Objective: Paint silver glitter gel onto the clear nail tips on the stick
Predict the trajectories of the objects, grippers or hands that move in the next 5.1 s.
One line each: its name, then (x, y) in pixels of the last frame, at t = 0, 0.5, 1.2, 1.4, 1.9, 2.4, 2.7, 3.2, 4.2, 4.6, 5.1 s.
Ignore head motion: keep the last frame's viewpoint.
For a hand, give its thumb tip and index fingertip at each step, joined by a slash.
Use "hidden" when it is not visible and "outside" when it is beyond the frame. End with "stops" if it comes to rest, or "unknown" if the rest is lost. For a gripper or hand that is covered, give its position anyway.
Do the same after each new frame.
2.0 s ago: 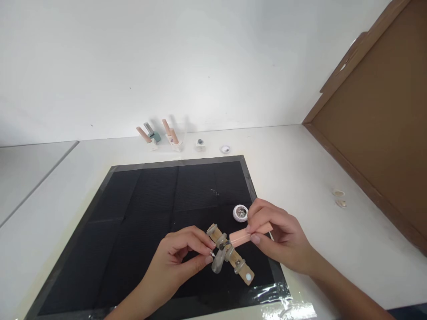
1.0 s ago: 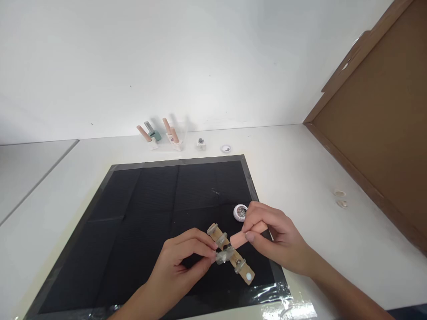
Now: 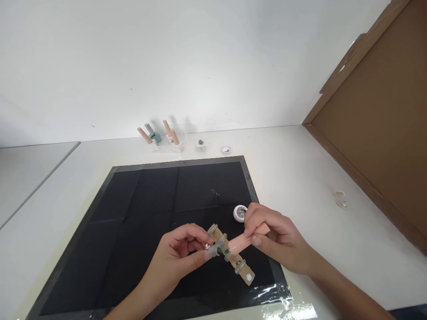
peach-handled nail polish brush: (247, 238) (247, 238) hidden hidden hidden (246, 253) (247, 251) (247, 247) (254, 239) (250, 246) (252, 251)
clear nail tip on metal stand: (214, 250) (212, 253) (212, 250) (213, 253) (215, 254) (208, 259) (211, 259) (211, 257) (210, 255) (213, 259) (213, 260)
left hand: (212, 252)/(209, 244) (213, 250)/(212, 246) (211, 247)/(218, 249) (212, 249)/(221, 252) (213, 252)/(218, 251) (214, 257)/(210, 250) (213, 256)/(211, 251) (214, 257)/(209, 250) (215, 246)/(217, 252) stops
right hand: (248, 236)/(246, 243) (250, 236)/(246, 243) (241, 243)/(232, 231) (217, 267)/(225, 241) (221, 255)/(222, 246) (216, 262)/(213, 241) (215, 263)/(211, 241) (212, 268)/(211, 235) (262, 252)/(246, 232) (255, 259)/(239, 251) (259, 269)/(243, 261)

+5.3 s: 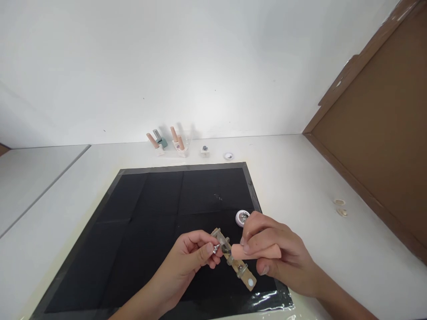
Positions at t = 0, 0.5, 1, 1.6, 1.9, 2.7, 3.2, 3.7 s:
peach-handled nail polish brush: (254, 252) (253, 248) (280, 202) (286, 201) (295, 206) (310, 212) (303, 211) (376, 297)
clear nail tip on metal stand: (222, 244) (219, 243) (214, 240) (228, 257) outside (307, 317) (292, 318) outside
left hand: (219, 244)/(219, 250) (217, 242)/(218, 249) (214, 240)/(214, 238) (217, 257)/(210, 241) (245, 296)/(241, 296) (266, 294)/(265, 286) (260, 295)/(262, 284) (202, 277)/(201, 258)
right hand: (258, 267)/(242, 259) (259, 262)/(244, 254) (284, 204)/(276, 201) (288, 193)/(277, 198) (296, 196)/(284, 205) (313, 198)/(298, 211) (307, 197)/(292, 212) (333, 277)/(320, 263)

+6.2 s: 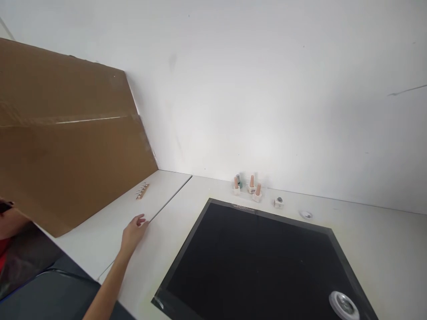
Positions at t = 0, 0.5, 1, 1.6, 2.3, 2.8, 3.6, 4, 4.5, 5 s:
peach-handled nail polish brush: hidden hidden (412, 302) (393, 275) (393, 275) (403, 295) (384, 306) (380, 305) stops
wooden stick with nail tips: (143, 191) (156, 193) (173, 194) outside stops
small jar of silver glitter gel: (344, 306) (344, 306) (344, 306) (344, 306) (343, 297) (323, 294) (321, 299) (323, 300) (323, 299) (327, 304)

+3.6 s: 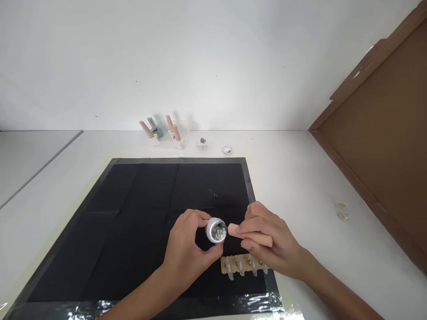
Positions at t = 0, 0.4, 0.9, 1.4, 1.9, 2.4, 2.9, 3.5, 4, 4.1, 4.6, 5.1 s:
peach-handled nail polish brush: (249, 235) (246, 235) (246, 234) (245, 234) (259, 226) (258, 228) (249, 238) (246, 236) (244, 236) (244, 235) (243, 235) (241, 229)
small jar of silver glitter gel: (216, 230) (218, 230) (217, 229) (220, 232) (215, 232) (215, 232) (219, 235) (222, 237) (222, 238) stops
left hand: (212, 233)/(210, 229) (216, 235)/(213, 231) (215, 235)/(212, 230) (216, 235)/(215, 234) (213, 236)/(208, 231) (215, 237)/(208, 233) (219, 240)/(214, 235) (220, 241)/(221, 236) (221, 243)/(220, 238) (221, 243)/(219, 238) (222, 241)/(222, 238) (221, 244)/(224, 239)
right hand: (242, 239)/(233, 235) (239, 239)/(231, 236) (239, 241)/(233, 235) (237, 242)/(231, 235) (256, 230)/(246, 227) (256, 235)/(245, 229) (242, 248)/(232, 237) (239, 246)/(232, 239) (237, 248)/(230, 240) (237, 246)/(230, 238) (235, 243)/(228, 239) (237, 226)/(235, 242)

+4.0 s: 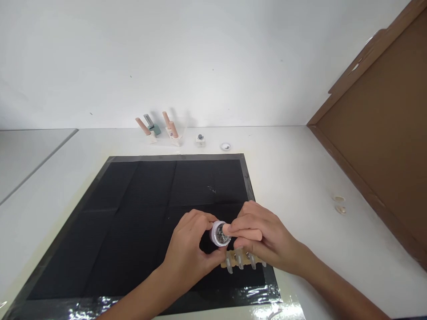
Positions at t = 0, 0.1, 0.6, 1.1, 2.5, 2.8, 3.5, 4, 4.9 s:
peach-handled nail polish brush: (242, 232) (242, 231) (241, 231) (239, 225) (243, 245) (223, 285) (256, 226) (260, 218) (269, 222)
small jar of silver glitter gel: (220, 234) (220, 234) (221, 235) (219, 237) (217, 249) (206, 227) (216, 226) stops
left hand: (219, 239)/(217, 234) (219, 239)/(217, 234) (220, 237)/(220, 234) (219, 240)/(222, 235) (227, 253)/(212, 255) (215, 232)/(201, 235) (222, 234)/(216, 221) (224, 246)/(223, 217) (221, 243)/(222, 212)
right hand: (234, 244)/(228, 236) (234, 242)/(228, 234) (233, 239)/(226, 235) (235, 222)/(233, 237) (237, 235)/(232, 250) (229, 272)/(229, 292) (251, 224)/(243, 223) (264, 210)/(251, 215) (276, 220)/(258, 220)

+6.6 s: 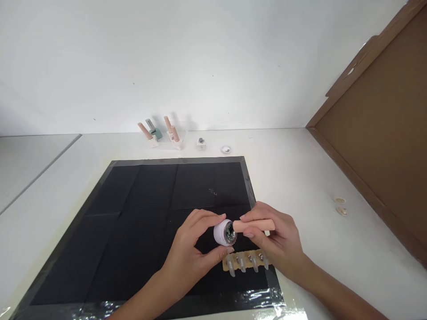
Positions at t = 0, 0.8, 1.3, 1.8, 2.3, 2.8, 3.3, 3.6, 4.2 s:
peach-handled nail polish brush: (252, 226) (261, 221) (260, 220) (257, 225) (252, 229) (257, 226) (271, 207) stops
small jar of silver glitter gel: (225, 233) (222, 232) (219, 229) (219, 228) (220, 226) (218, 226) (218, 232) (217, 233) (217, 240)
left hand: (228, 244)/(229, 220) (225, 243)/(225, 220) (223, 243)/(222, 220) (225, 241)/(225, 214) (224, 237)/(226, 215) (222, 239)/(224, 214) (224, 249)/(224, 214) (217, 250)/(223, 213) (220, 261)/(219, 225)
right hand: (243, 225)/(241, 228) (255, 217)/(251, 219) (255, 215)/(248, 218) (254, 228)/(244, 225) (245, 235)/(236, 229) (249, 225)/(241, 227) (276, 194)/(262, 206) (276, 195)/(261, 206) (275, 195)/(259, 208)

